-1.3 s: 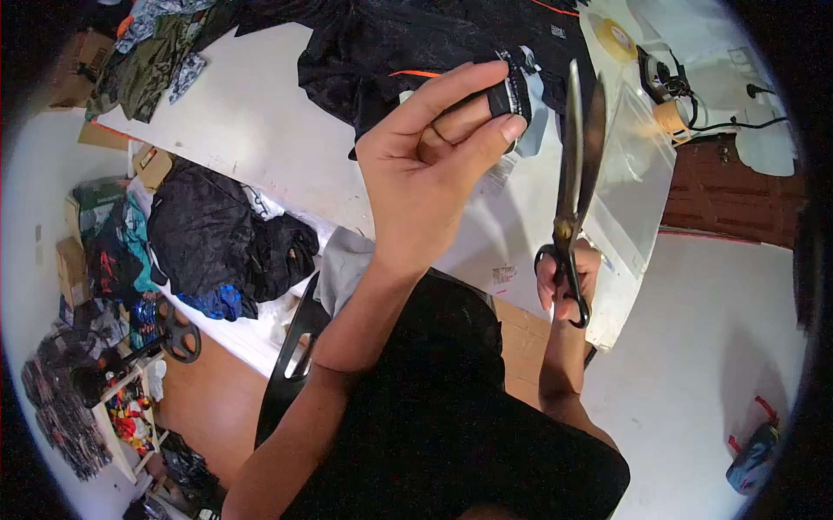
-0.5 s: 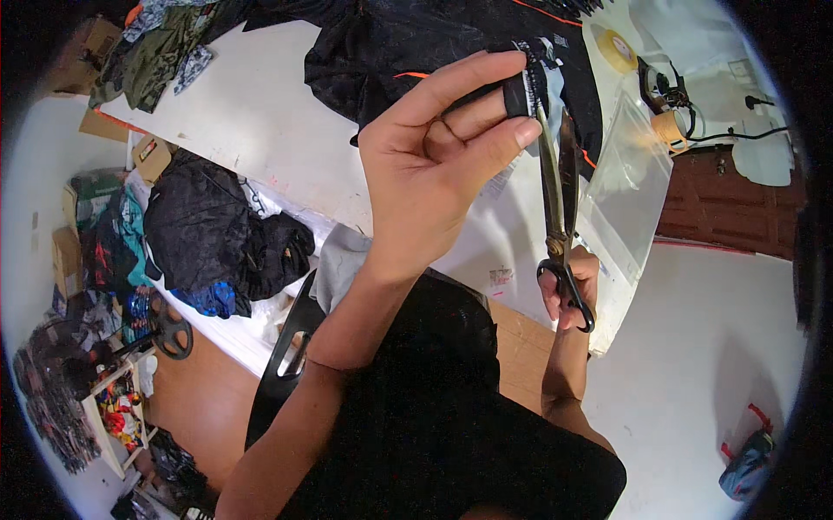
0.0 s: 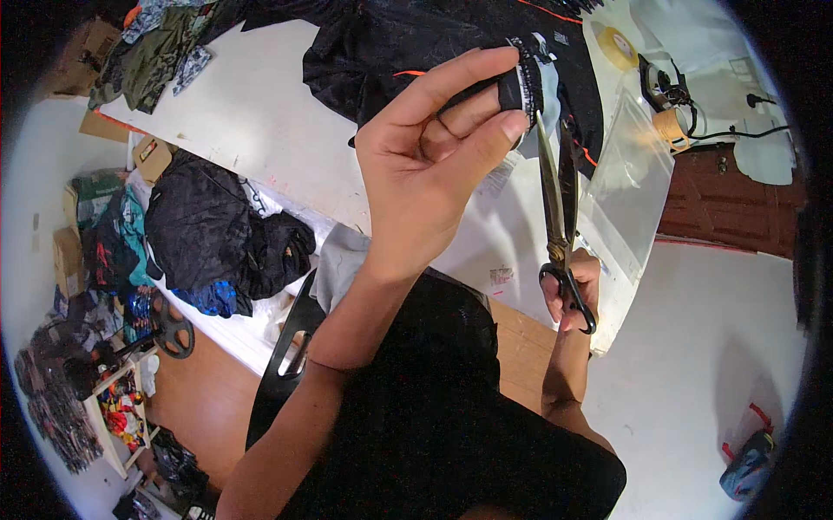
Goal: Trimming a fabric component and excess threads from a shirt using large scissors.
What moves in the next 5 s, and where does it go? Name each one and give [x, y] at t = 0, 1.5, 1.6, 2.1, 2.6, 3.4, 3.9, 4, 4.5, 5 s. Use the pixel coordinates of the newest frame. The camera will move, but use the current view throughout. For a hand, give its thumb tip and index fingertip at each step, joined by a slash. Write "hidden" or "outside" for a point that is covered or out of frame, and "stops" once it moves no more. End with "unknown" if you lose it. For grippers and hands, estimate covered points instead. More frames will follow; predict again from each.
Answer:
left hand: [518, 133]/[499, 51] [518, 144]/[496, 56] [516, 141]/[501, 62] [520, 149]/[500, 64] [521, 150]/[501, 65] [521, 152]/[509, 68] [520, 150]/[508, 66] [522, 149]/[505, 65] [520, 138]/[500, 64] [521, 154]/[511, 74]

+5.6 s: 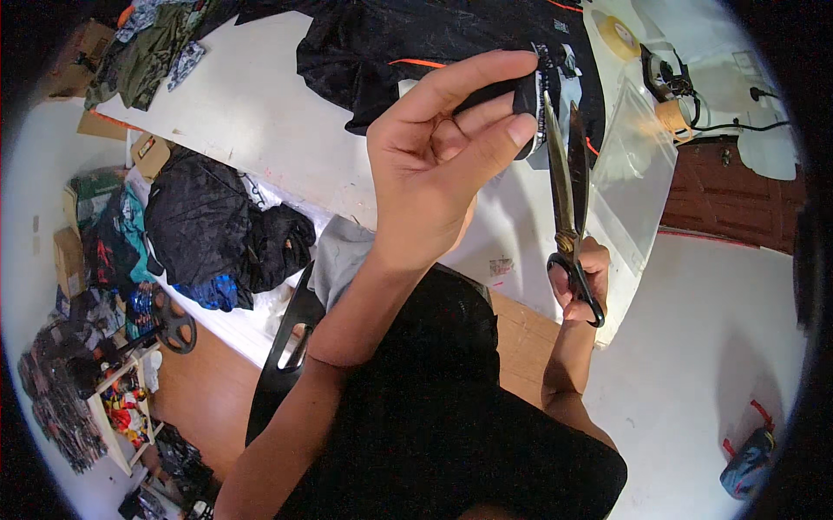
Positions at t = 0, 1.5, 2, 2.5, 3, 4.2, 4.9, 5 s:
large black-handled scissors: [568, 227] [664, 118] [700, 143] [661, 121] [675, 131] [690, 136] [671, 119] [669, 118]
black long-sleeved shirt with orange stripes: [437, 26] [451, 24] [450, 26] [451, 26] [457, 29] [462, 27] [458, 29] [455, 30]
left hand: [522, 131]/[509, 54] [539, 167]/[544, 99] [531, 159]/[536, 86] [522, 157]/[524, 82] [526, 167]/[524, 83] [533, 158]/[525, 93] [457, 233]/[485, 204] [478, 281]/[500, 236]
right hand: [565, 314]/[565, 286] [550, 143]/[587, 169] [573, 161]/[616, 181] [566, 151]/[603, 166] [538, 147]/[583, 166] [555, 150]/[601, 171] [576, 158]/[611, 171] [578, 158]/[613, 169]

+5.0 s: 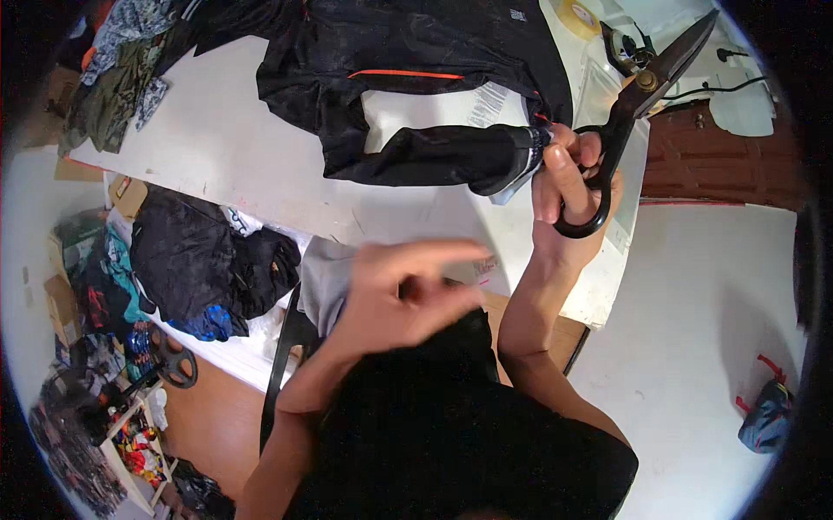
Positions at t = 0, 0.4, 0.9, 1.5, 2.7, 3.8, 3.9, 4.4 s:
large black-handled scissors: [635, 99] [623, 112] [607, 170] [553, 188] [554, 194] [568, 190] [570, 189] [537, 204]
black long-sleeved shirt with orange stripes: [406, 39] [424, 37] [420, 30] [373, 13] [374, 20] [365, 22] [366, 22] [389, 32]
left hand: [459, 288]/[475, 241] [509, 196]/[497, 149] [488, 143]/[466, 84] [467, 110]/[421, 38] [463, 105]/[420, 38] [459, 109]/[414, 39] [457, 110]/[411, 41] [435, 146]/[405, 94]
right hand: [545, 152]/[582, 158] [541, 191]/[579, 190] [532, 250]/[567, 242] [511, 258]/[559, 248] [514, 256]/[573, 261] [522, 258]/[566, 260] [523, 259]/[566, 261] [506, 273]/[549, 277]

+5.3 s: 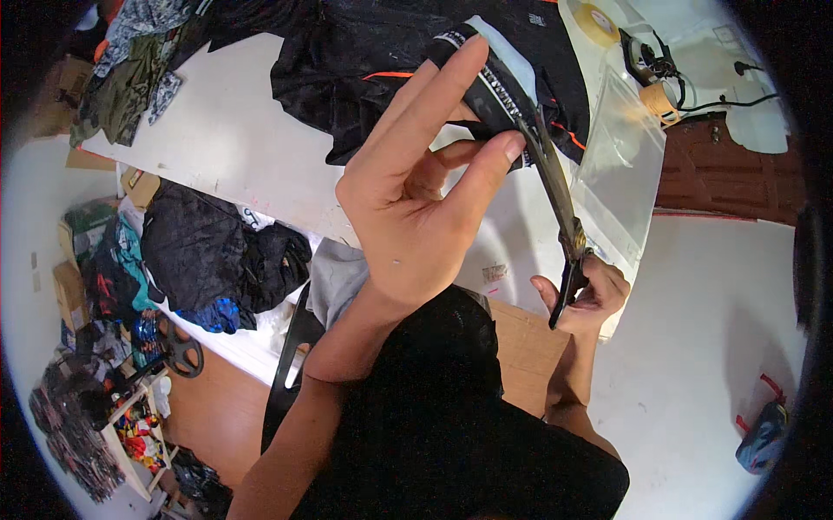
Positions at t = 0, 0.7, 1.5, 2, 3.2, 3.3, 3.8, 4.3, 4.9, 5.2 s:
black long-sleeved shirt with orange stripes: [397, 36] [380, 34] [384, 32] [389, 31] [403, 22] [404, 21] [416, 13] [413, 9] [413, 7] [418, 11]
left hand: [495, 144]/[457, 44] [490, 144]/[452, 32] [492, 146]/[456, 32] [491, 151]/[464, 40] [502, 171]/[461, 44] [502, 176]/[446, 38] [505, 190]/[434, 33] [506, 198]/[445, 51] [510, 194]/[482, 76] [507, 190]/[456, 68]
right hand: [531, 276]/[575, 284] [534, 265]/[581, 271] [536, 258]/[580, 264] [534, 266]/[574, 255] [524, 264]/[577, 271] [524, 262]/[577, 276] [519, 268]/[571, 268] [518, 267]/[573, 276] [516, 274]/[566, 262] [524, 261]/[569, 267]

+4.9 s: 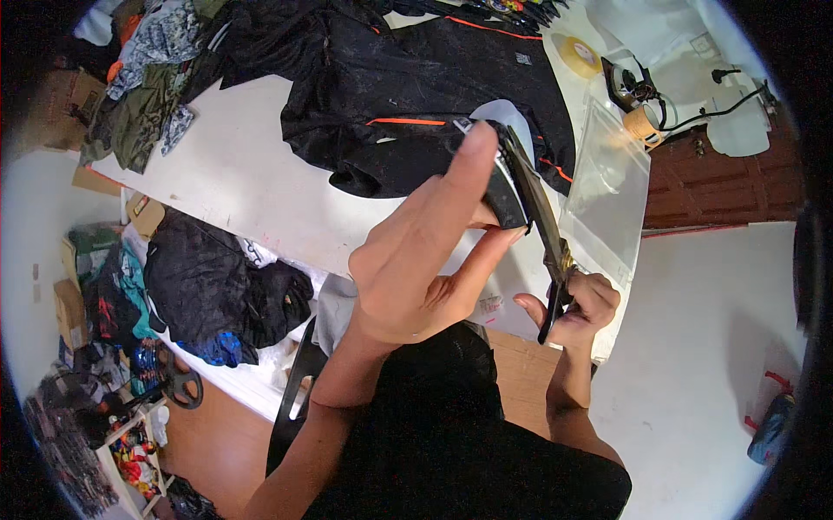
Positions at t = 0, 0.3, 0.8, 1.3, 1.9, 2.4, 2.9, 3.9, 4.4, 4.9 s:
large black-handled scissors: [553, 247] [554, 243] [589, 191] [587, 186] [569, 181] [533, 178] [532, 183] [468, 157] [524, 158] [532, 155]
black long-sleeved shirt with orange stripes: [419, 75] [423, 77] [436, 76] [453, 80] [455, 82] [443, 80] [426, 80] [441, 86] [424, 79] [423, 78]
left hand: [500, 229]/[474, 136] [497, 226]/[454, 129] [472, 237]/[425, 141] [493, 280]/[417, 187] [478, 271]/[459, 192] [441, 247]/[473, 229] [317, 222]/[318, 186] [340, 232]/[361, 204] [125, 175]/[90, 150] [451, 243]/[432, 199]
right hand: [510, 301]/[555, 287] [517, 289]/[558, 292] [523, 269]/[541, 269] [507, 258]/[540, 265] [515, 242]/[521, 248] [476, 280]/[510, 262] [464, 252]/[491, 254] [431, 240]/[450, 238] [489, 204]/[498, 217] [500, 201]/[506, 212]

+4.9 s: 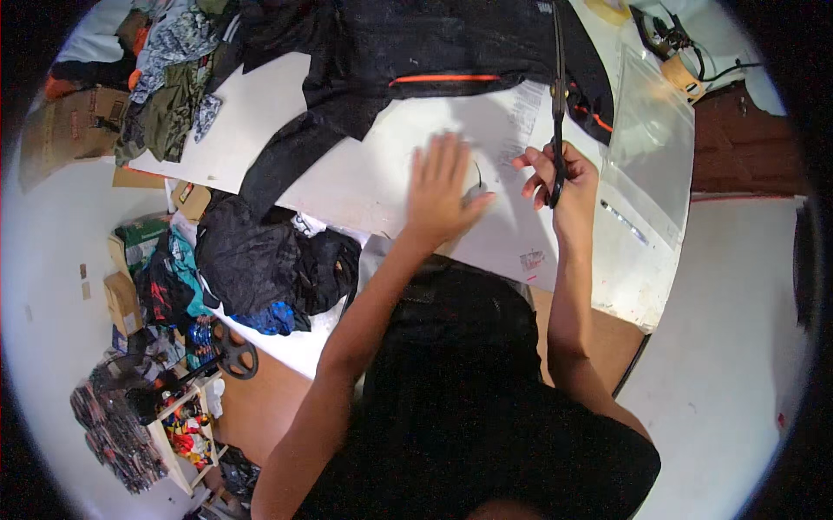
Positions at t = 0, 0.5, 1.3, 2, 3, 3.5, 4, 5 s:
large black-handled scissors: [558, 101] [555, 93] [529, 74] [493, 32] [507, 26] [508, 32] [496, 23] [504, 141]
black long-sleeved shirt with orange stripes: [436, 36] [446, 34] [423, 48] [443, 75] [439, 77] [456, 54] [437, 79] [441, 79]
left hand: [491, 199]/[468, 156] [417, 68]/[413, 58] [373, 120]/[353, 91] outside [374, 66]/[353, 70] [403, 115]/[393, 115] [385, 36]/[368, 36] [480, 191]/[475, 159]
right hand: [531, 150]/[539, 162] [527, 148]/[541, 162] [510, 115]/[512, 124] [469, 53]/[467, 59] [478, 41]/[474, 54] [476, 47]/[474, 62] [466, 42]/[467, 57] [489, 207]/[505, 205]

